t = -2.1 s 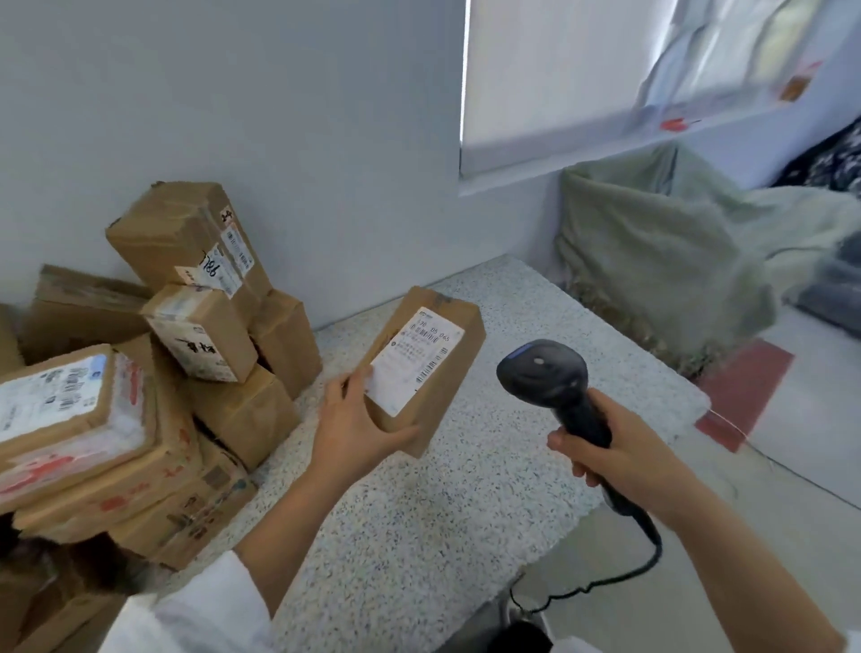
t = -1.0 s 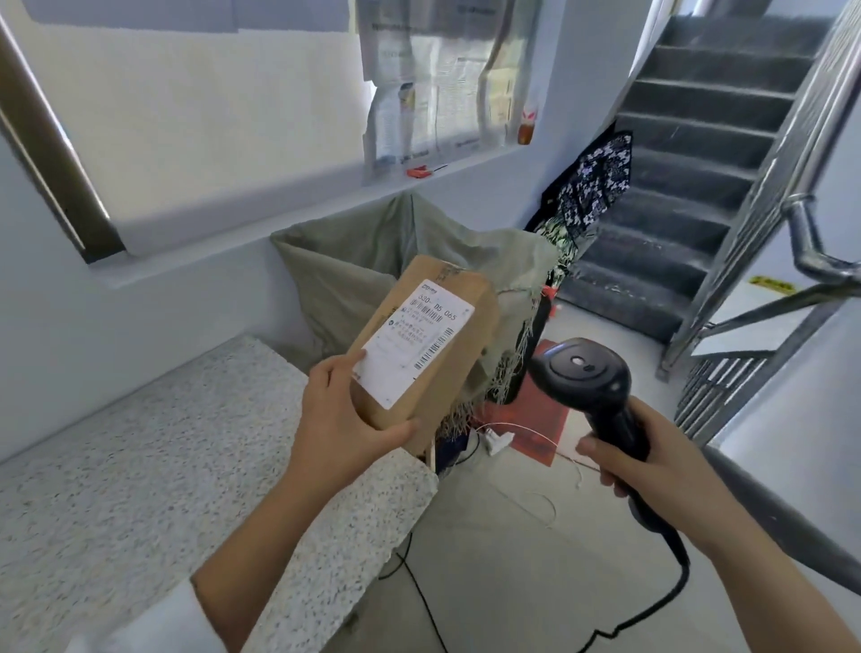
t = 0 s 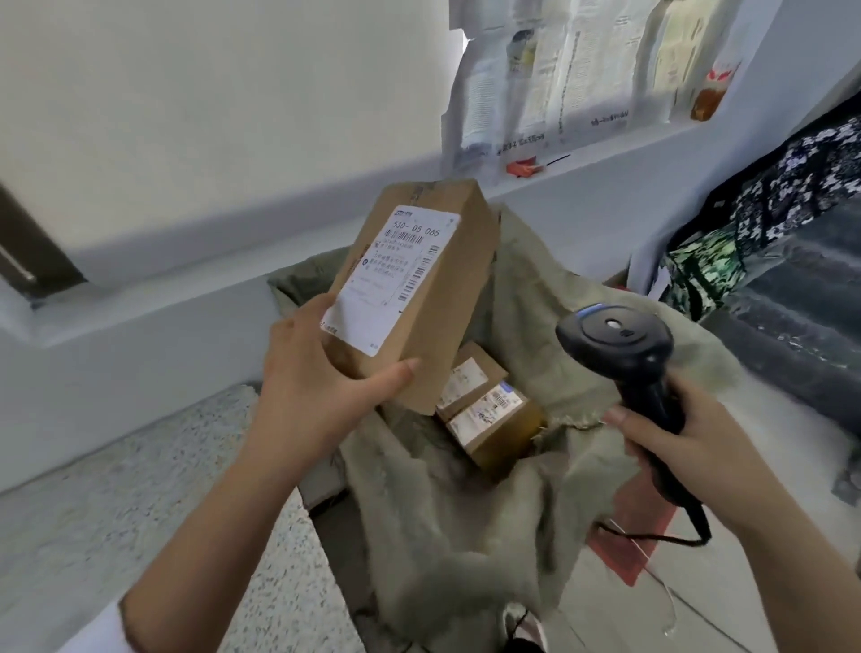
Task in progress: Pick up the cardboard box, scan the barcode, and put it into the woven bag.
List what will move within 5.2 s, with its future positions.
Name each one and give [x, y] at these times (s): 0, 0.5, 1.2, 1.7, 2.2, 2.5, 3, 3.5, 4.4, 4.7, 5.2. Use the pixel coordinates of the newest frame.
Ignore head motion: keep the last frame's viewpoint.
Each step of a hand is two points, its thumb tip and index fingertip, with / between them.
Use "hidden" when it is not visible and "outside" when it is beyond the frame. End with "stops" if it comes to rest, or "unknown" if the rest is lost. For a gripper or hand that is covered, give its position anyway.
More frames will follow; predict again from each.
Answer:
black handheld barcode scanner: [642, 382] [610, 295] [596, 303] [588, 313] [581, 316] [561, 321] [515, 444] outside hidden hidden hidden
long cardboard box with white label: [408, 289] [428, 340] [405, 409] [411, 417] [413, 405] [415, 409] [415, 409] hidden hidden hidden hidden
left hand: [422, 364]/[346, 287] [480, 341]/[397, 346] [464, 416]/[401, 404] [452, 434]/[418, 414] [471, 409]/[437, 400] [491, 380]/[454, 379] [375, 514]/[325, 477] unknown
right hand: [600, 409]/[618, 393] [591, 319]/[595, 316] [583, 328]/[585, 320] [576, 341]/[577, 332] [569, 346]/[571, 336] [551, 352]/[555, 345] [499, 498]/[502, 486] outside unknown

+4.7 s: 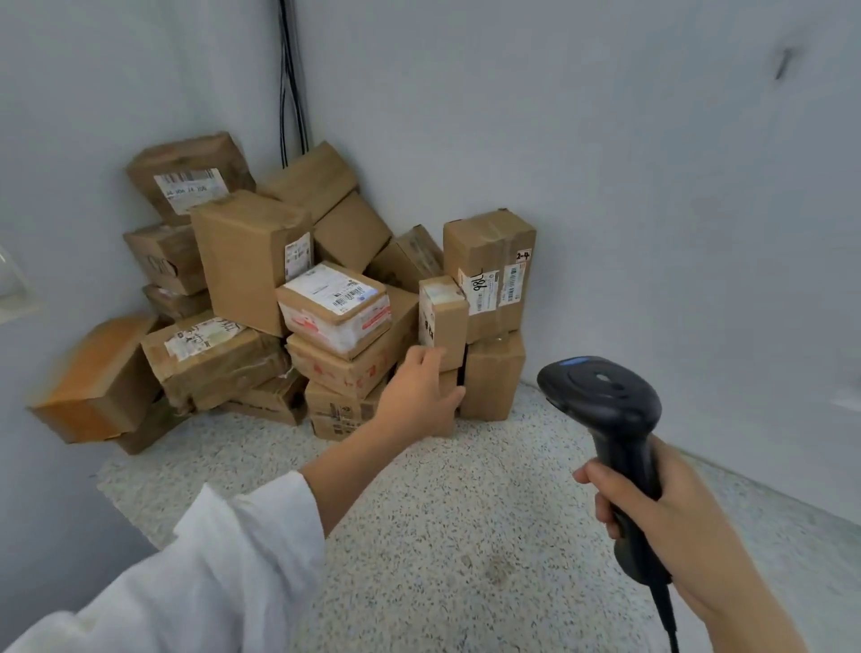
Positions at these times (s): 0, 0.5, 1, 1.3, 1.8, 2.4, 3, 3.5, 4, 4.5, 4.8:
black handheld barcode scanner: [620, 439] [589, 426] [604, 440] [636, 461] [584, 485] [558, 548] [471, 559] [451, 579] [449, 579] [453, 574] [465, 584]
small cardboard box with black handwriting on label: [444, 320] [445, 318] [445, 321] [445, 322] [434, 458] [418, 508] [415, 514] [417, 515] [420, 514] [421, 515] [426, 517]
left hand: [464, 382]/[445, 343] [450, 349]/[409, 296] [453, 347]/[415, 288] [454, 344]/[412, 283] [454, 463]/[425, 408] [438, 538]/[404, 467] [399, 567]/[376, 492] [403, 571]/[384, 493] [403, 571]/[381, 491] stops
right hand: [582, 466]/[583, 465] [549, 450]/[557, 450] [563, 464]/[568, 460] [594, 486]/[597, 479] [550, 513]/[556, 505] [525, 579]/[533, 568] [443, 588]/[453, 578] [422, 606]/[432, 597] [418, 605]/[428, 597] [420, 602]/[435, 588] [429, 606]/[446, 594]

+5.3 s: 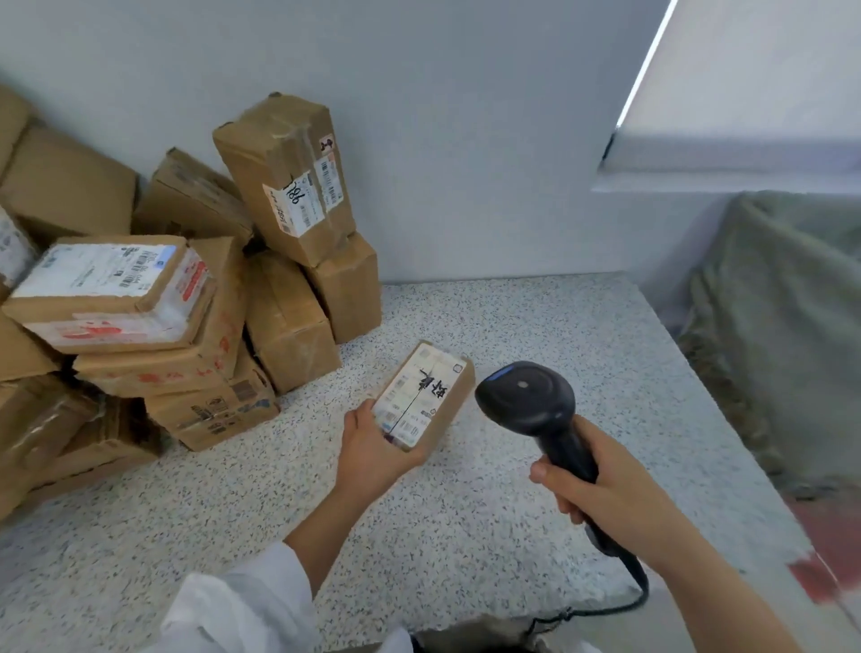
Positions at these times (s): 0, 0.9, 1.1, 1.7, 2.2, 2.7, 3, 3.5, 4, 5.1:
black handheld barcode scanner: [557, 432] outside outside outside outside outside outside outside outside outside
small cardboard box with black handwriting on label: [422, 397] outside outside outside outside outside outside outside outside outside
left hand: [431, 448]/[377, 395] outside outside outside outside outside outside outside outside outside/[834, 441]
right hand: [527, 466]/[537, 453] outside outside outside outside outside outside outside outside outside

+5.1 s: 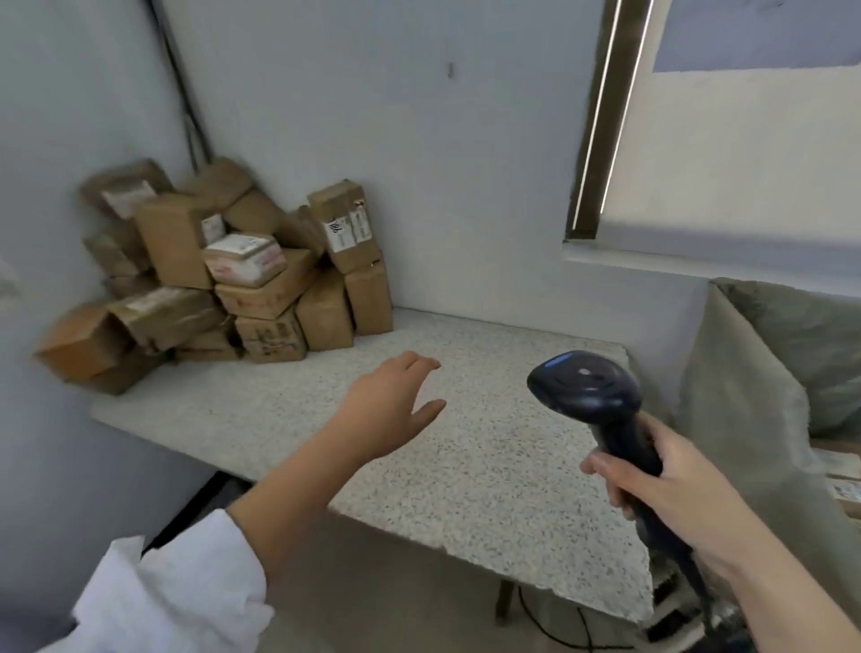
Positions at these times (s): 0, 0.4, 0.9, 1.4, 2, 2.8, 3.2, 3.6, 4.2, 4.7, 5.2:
black handheld barcode scanner: [613, 423] [455, 370] [373, 279] [300, 259] [290, 262] [302, 282] [316, 338] [310, 360] [307, 369] [312, 368] [318, 359]
small cardboard box with red and white tape: [243, 259] [243, 259] [243, 259] [234, 246] [250, 258] [292, 303] [315, 375] [319, 376] [321, 377] [320, 377] [324, 364]
left hand: [449, 392]/[445, 349] [318, 388]/[310, 352] [279, 301]/[263, 281] [238, 243]/[209, 227] [256, 254]/[221, 238] [279, 323]/[275, 278] [314, 389]/[298, 355] [321, 399]/[301, 360] [321, 404]/[305, 361] [321, 403]/[304, 360] [316, 386]/[310, 348]
right hand: [581, 457]/[592, 448] [432, 400]/[436, 393] [359, 301]/[361, 297] [283, 274]/[289, 274] [272, 277]/[279, 276] [284, 298]/[290, 298] [298, 356]/[303, 349] [290, 376]/[300, 369] [289, 384]/[297, 380] [292, 383]/[303, 375] [297, 375]/[307, 366]

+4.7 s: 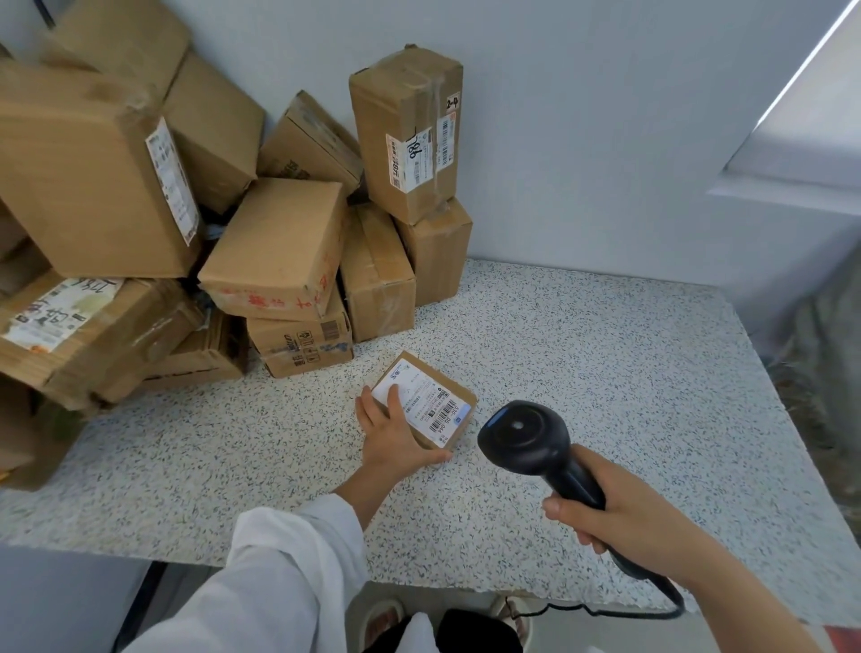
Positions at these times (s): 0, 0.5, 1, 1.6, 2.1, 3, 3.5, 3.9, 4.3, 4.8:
black handheld barcode scanner: [558, 467] [612, 473] outside outside outside outside outside outside outside outside
small cardboard box with red and white tape: [424, 401] [446, 392] [696, 421] outside outside outside outside outside outside outside
left hand: [453, 449]/[390, 379] [459, 437]/[411, 367] [678, 489]/[650, 363] outside outside outside outside outside outside outside
right hand: [537, 503]/[540, 479] [579, 508]/[586, 486] outside outside outside outside outside outside outside outside

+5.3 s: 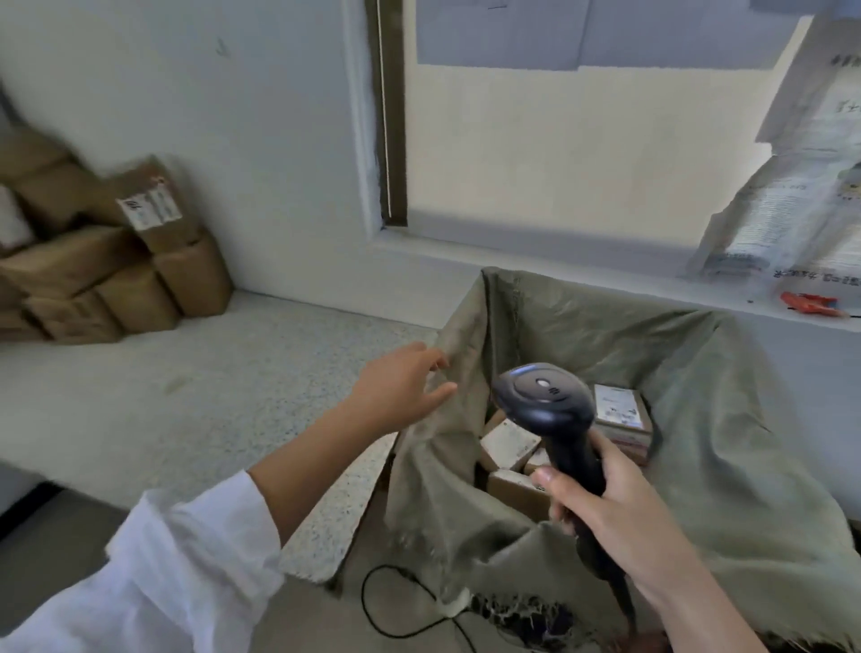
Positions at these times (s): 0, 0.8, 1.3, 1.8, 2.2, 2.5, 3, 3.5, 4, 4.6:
black handheld barcode scanner: [566, 438] [69, 352] [22, 273] outside outside [8, 258] [25, 263] [26, 273] [46, 283] [48, 290]
flat cardboard box with red writing: [67, 261] [67, 261] [67, 261] [67, 261] [63, 255] [74, 257] [76, 263] [91, 284] [106, 364] [96, 352]
left hand: [458, 379]/[448, 360] outside outside outside [40, 269]/[15, 252] [53, 273]/[30, 253] [53, 278]/[28, 259] [37, 297]/[41, 287] [33, 342]/[70, 379] [47, 345]/[53, 356]
right hand: [533, 467]/[541, 454] [47, 383]/[55, 375] [7, 296]/[11, 289] outside outside outside [4, 278]/[15, 274] [4, 289]/[15, 284] [24, 298]/[36, 297] [25, 304]/[38, 302]

